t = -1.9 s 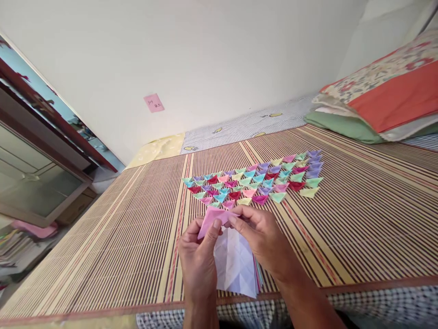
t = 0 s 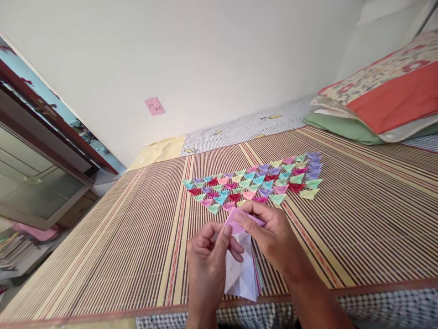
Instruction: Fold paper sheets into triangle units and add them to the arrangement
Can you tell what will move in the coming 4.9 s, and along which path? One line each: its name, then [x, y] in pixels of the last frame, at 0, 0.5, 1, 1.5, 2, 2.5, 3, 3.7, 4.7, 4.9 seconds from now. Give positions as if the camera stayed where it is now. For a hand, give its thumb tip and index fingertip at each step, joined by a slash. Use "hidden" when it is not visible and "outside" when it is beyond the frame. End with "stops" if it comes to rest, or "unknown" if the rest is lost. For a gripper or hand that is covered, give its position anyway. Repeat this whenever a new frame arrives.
pink origami paper: [239, 220] [236, 226] [220, 216] [225, 217] [231, 220] [233, 229] [225, 223] [231, 226] [230, 233] [236, 236]
left hand: [232, 223]/[236, 242] [246, 231]/[238, 240] [223, 216]/[219, 215] [229, 218]/[228, 219] [226, 219]/[228, 225] [222, 219]/[225, 233] [217, 216]/[217, 229] [227, 215]/[235, 220] [229, 221]/[227, 228] [234, 228]/[236, 238]
right hand: [234, 212]/[236, 226] [231, 220]/[234, 236] [249, 202]/[251, 216] [242, 208]/[240, 218] [244, 208]/[247, 227] [243, 209]/[248, 231] [231, 221]/[230, 221] [241, 217]/[220, 216] [231, 218]/[228, 224] [227, 225]/[224, 231]

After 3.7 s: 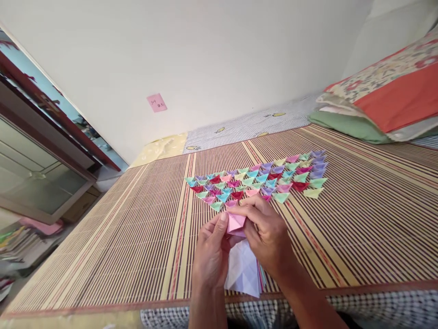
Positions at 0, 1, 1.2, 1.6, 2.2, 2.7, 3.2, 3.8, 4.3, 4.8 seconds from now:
pink origami paper: [236, 224] [235, 230] [241, 233] [245, 244] [225, 224] [229, 224] [225, 221] [230, 219] [233, 222] [236, 227]
left hand: [232, 213]/[240, 218] [234, 218]/[231, 225] [238, 226]/[240, 236] [246, 231]/[249, 241] [227, 215]/[226, 224] [221, 215]/[218, 224] [217, 212]/[218, 223] [221, 214]/[222, 222] [223, 214]/[226, 221] [231, 217]/[229, 223]
right hand: [246, 215]/[225, 213] [236, 215]/[232, 222] [232, 222]/[228, 229] [238, 223]/[242, 234] [227, 228]/[235, 238] [230, 219]/[236, 239] [232, 219]/[235, 229] [234, 214]/[239, 220] [235, 214]/[241, 223] [235, 214]/[237, 216]

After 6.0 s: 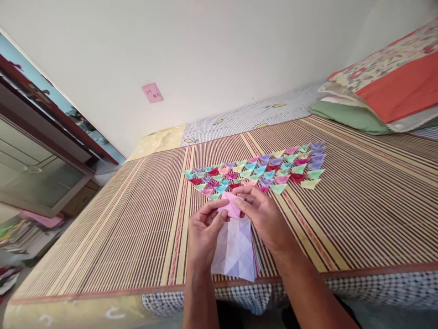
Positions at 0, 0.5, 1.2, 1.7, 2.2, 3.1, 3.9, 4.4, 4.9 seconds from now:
pink origami paper: [231, 205] [228, 207] [228, 214] [228, 214] [229, 217] [234, 219] [229, 222] [232, 224] [226, 201]
left hand: [229, 210]/[227, 201] [226, 216]/[224, 202] [226, 206]/[226, 203] [223, 205]/[223, 199] [223, 207]/[229, 203] [230, 207]/[228, 203] [229, 210]/[225, 215] [226, 212]/[226, 226] [225, 207]/[220, 209]
right hand: [233, 198]/[233, 197] [237, 210]/[228, 198] [232, 204]/[231, 215] [231, 203]/[234, 213] [231, 202]/[232, 211] [231, 203]/[231, 209] [226, 210]/[230, 217] [230, 210]/[235, 220] [226, 209]/[230, 210]

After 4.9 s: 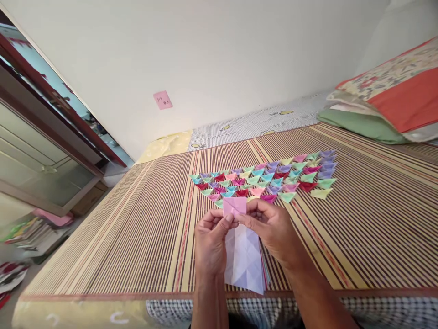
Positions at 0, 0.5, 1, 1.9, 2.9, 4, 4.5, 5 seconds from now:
left hand: [235, 214]/[229, 215] [242, 216]/[236, 218] [243, 214]/[238, 219] [232, 209]/[228, 213] [239, 216]/[243, 210] [238, 214]/[236, 214] [234, 214]/[240, 209] [232, 214]/[236, 210]
right hand: [235, 216]/[239, 217] [239, 210]/[242, 216] [248, 204]/[244, 216] [236, 215]/[240, 217] [243, 212]/[246, 217] [239, 213]/[241, 218] [241, 211]/[239, 214] [242, 210]/[237, 213]

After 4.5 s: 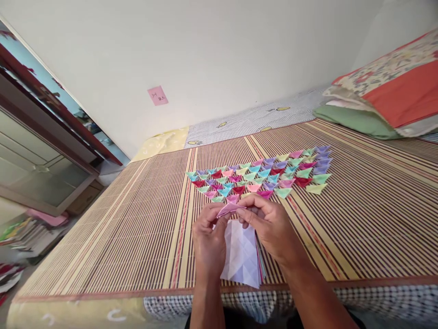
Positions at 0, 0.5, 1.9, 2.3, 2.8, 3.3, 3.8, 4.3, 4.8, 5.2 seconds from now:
pink origami paper: [231, 209] [227, 209] [229, 207] [231, 208] [233, 211] [233, 215] [233, 219] [228, 215] [231, 210] [231, 210]
left hand: [230, 211]/[236, 205] [228, 211]/[232, 206] [223, 209]/[222, 199] [226, 209]/[226, 199] [229, 209]/[226, 203] [230, 211]/[228, 206] [233, 212]/[233, 212] [223, 208]/[225, 207] [225, 207]/[222, 205] [227, 210]/[227, 209]

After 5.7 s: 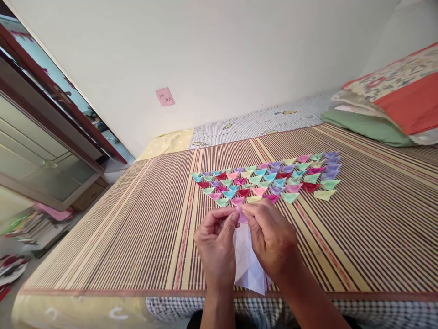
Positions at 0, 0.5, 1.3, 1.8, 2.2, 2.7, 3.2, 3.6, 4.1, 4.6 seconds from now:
pink origami paper: [242, 217] [241, 222] [249, 220] [249, 232] [240, 228] [251, 232] [237, 211] [232, 209] [230, 209] [239, 212]
left hand: [237, 212]/[235, 213] [238, 213]/[236, 215] [240, 210]/[252, 230] [262, 233]/[251, 239] [237, 211]/[239, 229] [245, 220]/[246, 237] [233, 208]/[231, 213] [228, 207]/[229, 217] [227, 206]/[227, 218] [235, 209]/[236, 218]
right hand: [246, 212]/[237, 210] [245, 213]/[242, 220] [247, 207]/[249, 216] [245, 220]/[242, 227] [238, 216]/[249, 228] [250, 207]/[266, 228] [239, 216]/[247, 228] [240, 217]/[245, 231] [239, 217]/[242, 227] [245, 213]/[243, 222]

